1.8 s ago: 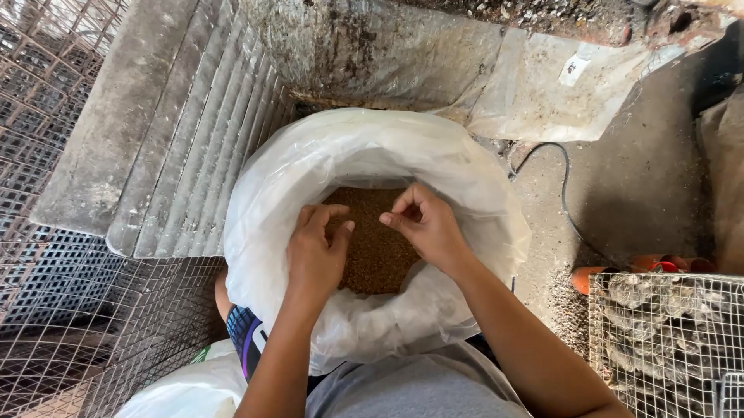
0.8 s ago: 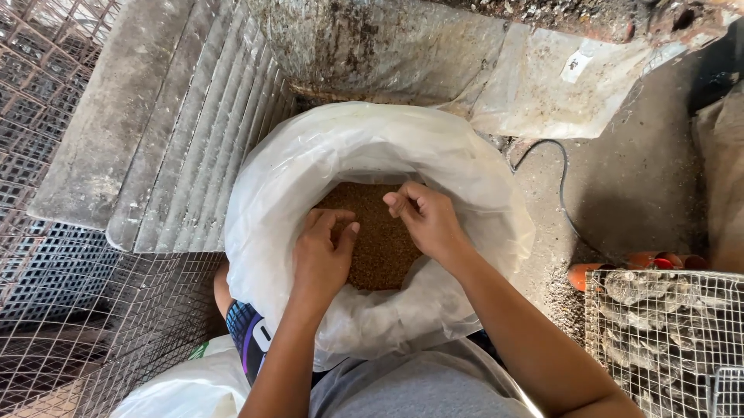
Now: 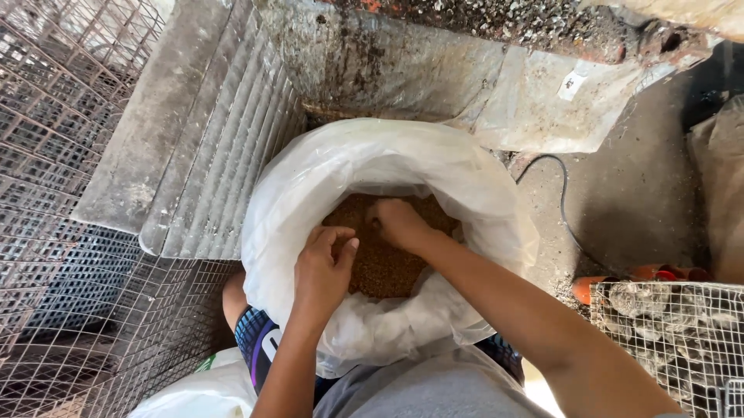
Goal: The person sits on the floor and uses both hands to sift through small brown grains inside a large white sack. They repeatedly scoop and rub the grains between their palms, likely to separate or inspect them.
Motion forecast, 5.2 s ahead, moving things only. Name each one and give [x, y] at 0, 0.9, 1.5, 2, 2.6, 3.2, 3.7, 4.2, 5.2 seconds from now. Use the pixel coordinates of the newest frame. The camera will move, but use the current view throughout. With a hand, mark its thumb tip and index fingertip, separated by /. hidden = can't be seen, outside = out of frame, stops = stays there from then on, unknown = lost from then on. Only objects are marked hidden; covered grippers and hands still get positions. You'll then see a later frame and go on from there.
left hand: [352, 239]/[352, 237] [368, 237]/[371, 235] [373, 237]/[376, 235] [369, 235]/[373, 235] [355, 232]/[356, 230] [357, 237]/[359, 235] stops
right hand: [375, 223]/[371, 223] [399, 215]/[406, 218] [400, 211]/[400, 226] [414, 213]/[396, 210] [361, 249]/[355, 247] [388, 231]/[387, 238] [399, 219]/[389, 216] [399, 204]/[399, 222] [395, 212]/[390, 211]

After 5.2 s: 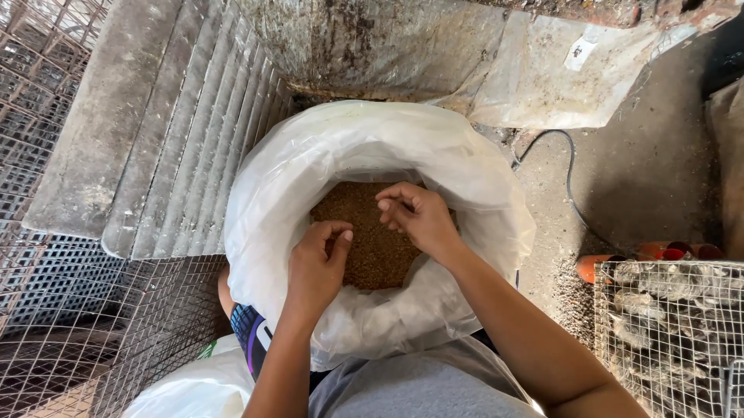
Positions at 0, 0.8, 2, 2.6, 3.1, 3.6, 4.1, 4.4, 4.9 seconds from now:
left hand: [344, 228]/[350, 227] [347, 227]/[353, 225] [336, 234]/[343, 231] [358, 270]/[361, 276] [365, 242]/[360, 242] [348, 217]/[360, 242] [356, 231]/[363, 229] [342, 222]/[348, 227] [355, 228]/[348, 235]
right hand: [382, 201]/[377, 200] [386, 202]/[378, 201] [381, 223]/[371, 220] [390, 205]/[383, 203] [392, 204]/[383, 203] [359, 236]/[352, 219] [376, 218]/[373, 219] [396, 206]/[394, 218] [382, 199]/[390, 219]

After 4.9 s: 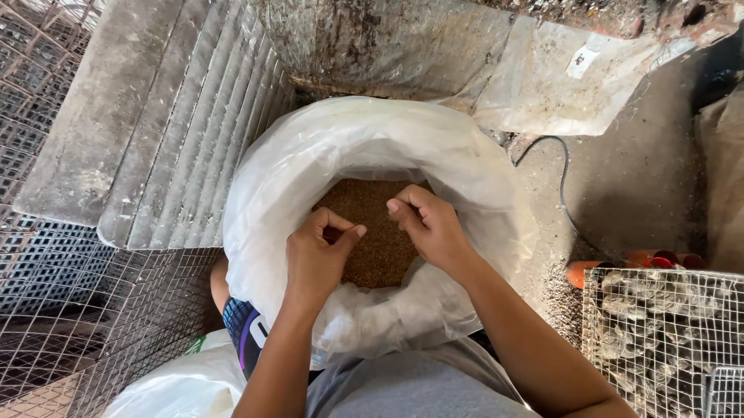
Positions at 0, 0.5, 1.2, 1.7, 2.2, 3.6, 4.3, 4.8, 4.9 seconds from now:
large white sack of grain: [378, 228] [378, 228] [378, 228] [375, 231] [374, 229] [382, 227] [371, 237] [380, 241] [377, 243]
left hand: [359, 226]/[351, 233] [353, 219]/[355, 231] [359, 225]/[365, 229] [312, 246]/[304, 215] [311, 232]/[301, 196] [385, 292]/[381, 292] [348, 259]/[343, 264] [334, 284]/[330, 294] [328, 289]/[326, 301]
right hand: [389, 197]/[395, 218] [385, 201]/[389, 216] [369, 218]/[381, 234] [319, 239]/[314, 210] [363, 222]/[359, 218] [426, 226]/[429, 221] [362, 231]/[362, 188] [434, 275]/[437, 282] [429, 290]/[433, 294]

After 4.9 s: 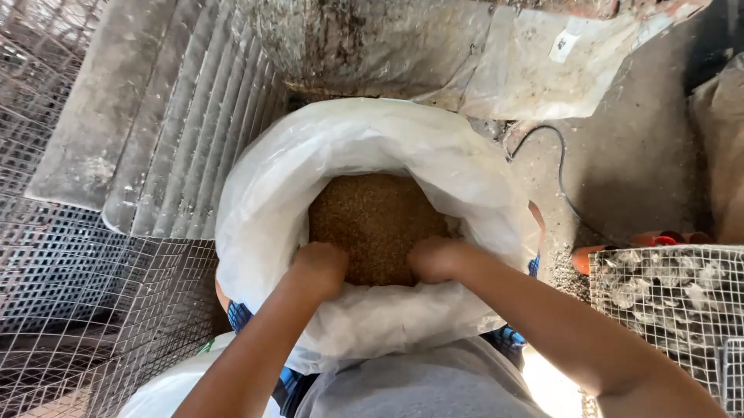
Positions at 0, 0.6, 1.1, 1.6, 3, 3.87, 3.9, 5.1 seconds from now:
handful of brown grains: hidden hidden hidden [366, 217] [386, 216] stops
left hand: [328, 276]/[327, 287] [318, 278]/[320, 294] [347, 218]/[351, 216] [338, 215]/[345, 203] [335, 223]/[347, 212] [342, 217]/[349, 226] [341, 215]/[348, 227] [334, 209]/[351, 235]
right hand: [428, 273]/[433, 278] [360, 244]/[355, 242] [375, 265]/[353, 247] [360, 182]/[363, 191] [386, 202]/[372, 197] [386, 200]/[372, 195] [385, 200]/[371, 195] [390, 186]/[366, 195]

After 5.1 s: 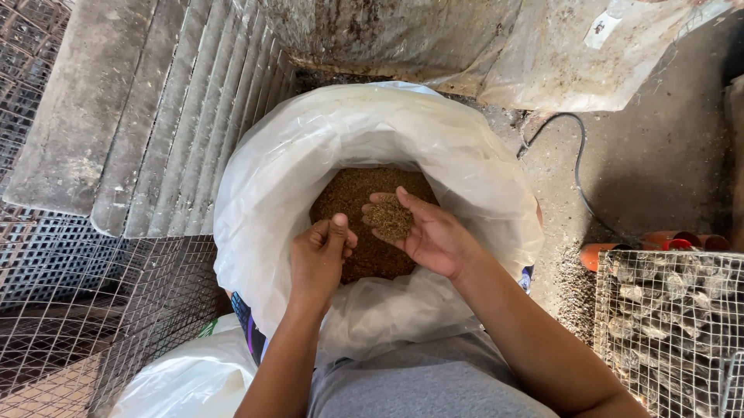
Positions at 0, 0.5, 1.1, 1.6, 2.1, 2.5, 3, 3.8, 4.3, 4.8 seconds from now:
left hand: [338, 213]/[355, 241] [351, 225]/[358, 225] [356, 230]/[360, 229] [366, 226]/[354, 233] [365, 224]/[356, 230] [366, 222]/[363, 233] [364, 221]/[359, 232] [395, 222]/[398, 224] [359, 193]/[360, 205] [359, 196]/[354, 198]
right hand: [399, 190]/[373, 196] [397, 193]/[372, 197] [398, 195]/[374, 197] [397, 195]/[374, 197] [398, 194]/[375, 196] [410, 176]/[370, 189] [416, 175]/[371, 191] [410, 180]/[371, 197] [402, 201]/[388, 193] [407, 209]/[394, 200]

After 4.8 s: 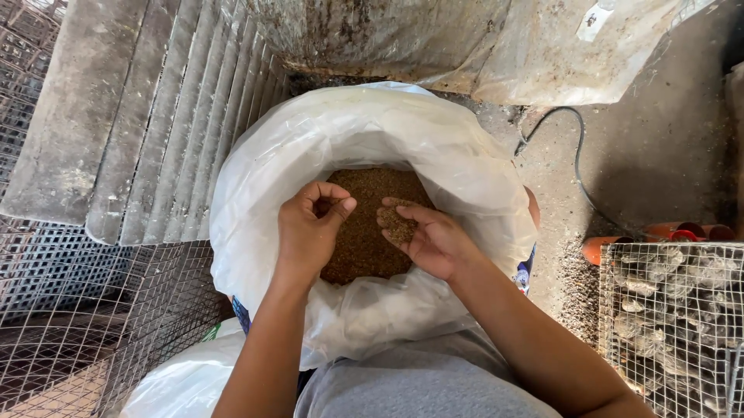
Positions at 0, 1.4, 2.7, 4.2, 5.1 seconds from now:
handful of brown grains: [395, 224] [392, 222] [387, 219] [379, 227] hidden
left hand: [351, 197]/[346, 200] [362, 208]/[362, 204] [338, 208]/[351, 201] [358, 205]/[354, 205] [353, 207]/[349, 215]
right hand: [401, 209]/[388, 200] [389, 216]/[381, 201] [378, 210]/[390, 193] [382, 218]/[371, 208] [373, 203]/[364, 213]

